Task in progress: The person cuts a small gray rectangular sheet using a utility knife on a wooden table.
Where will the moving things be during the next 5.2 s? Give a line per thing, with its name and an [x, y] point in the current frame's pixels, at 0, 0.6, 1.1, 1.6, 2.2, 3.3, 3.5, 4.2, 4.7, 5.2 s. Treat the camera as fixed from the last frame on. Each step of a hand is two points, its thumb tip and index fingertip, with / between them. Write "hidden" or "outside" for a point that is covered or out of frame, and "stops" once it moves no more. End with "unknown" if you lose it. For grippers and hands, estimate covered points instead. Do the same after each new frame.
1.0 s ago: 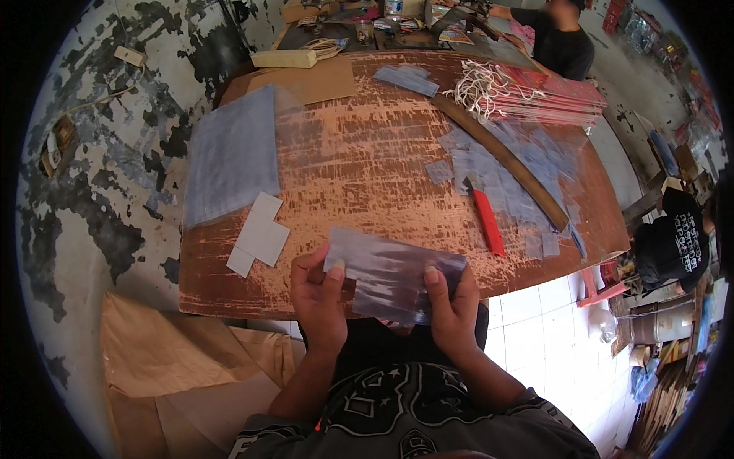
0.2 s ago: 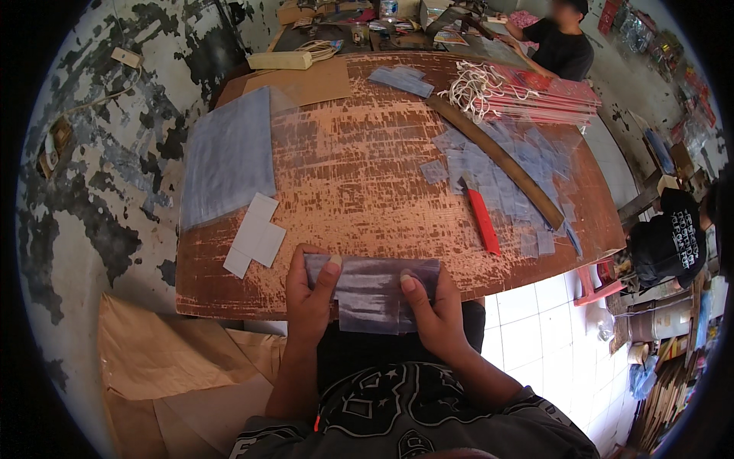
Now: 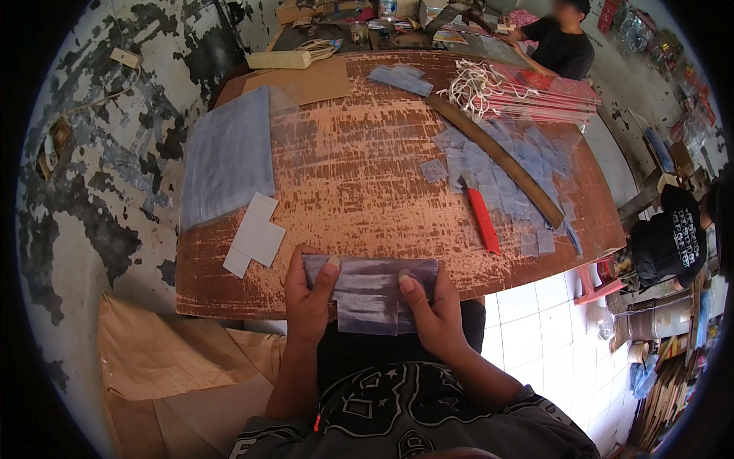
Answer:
small gray translucent notched sheet: [369, 290] [372, 290] [371, 289] [371, 289] [372, 292] [366, 230] [365, 230] [368, 235] [372, 235] [373, 241]
left hand: [331, 260]/[325, 261] [334, 264]/[328, 260] [330, 261]/[326, 256] [333, 261]/[329, 258] [334, 261]/[330, 254] [352, 187]/[350, 183] [354, 187]/[350, 181] [391, 188]/[366, 198] [388, 189]/[374, 196] [390, 191]/[376, 196]
right hand: [406, 281]/[407, 264] [410, 281]/[411, 264] [407, 279]/[408, 263] [408, 279]/[409, 267] [407, 282]/[410, 270] [403, 267]/[396, 251] [404, 269]/[396, 251] [406, 267]/[396, 250] [437, 245]/[434, 230] [489, 213]/[496, 204]

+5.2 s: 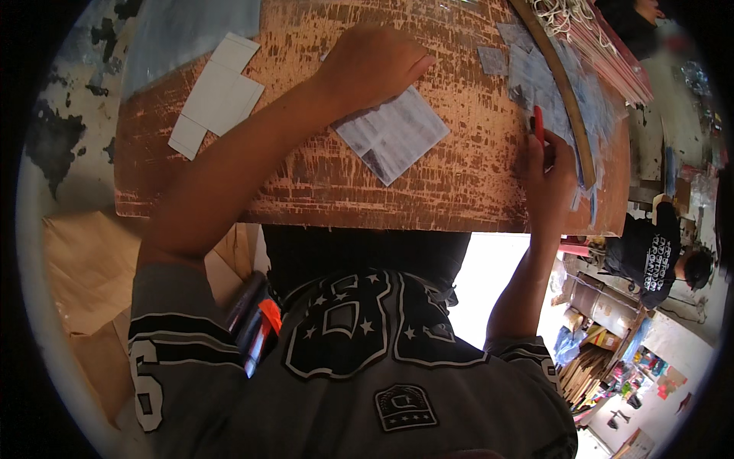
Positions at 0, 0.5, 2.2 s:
red utility knife: [539, 135] [448, 172] [440, 179]
right hand: [538, 141]/[545, 133] [465, 201]/[457, 155] [466, 214]/[436, 168]

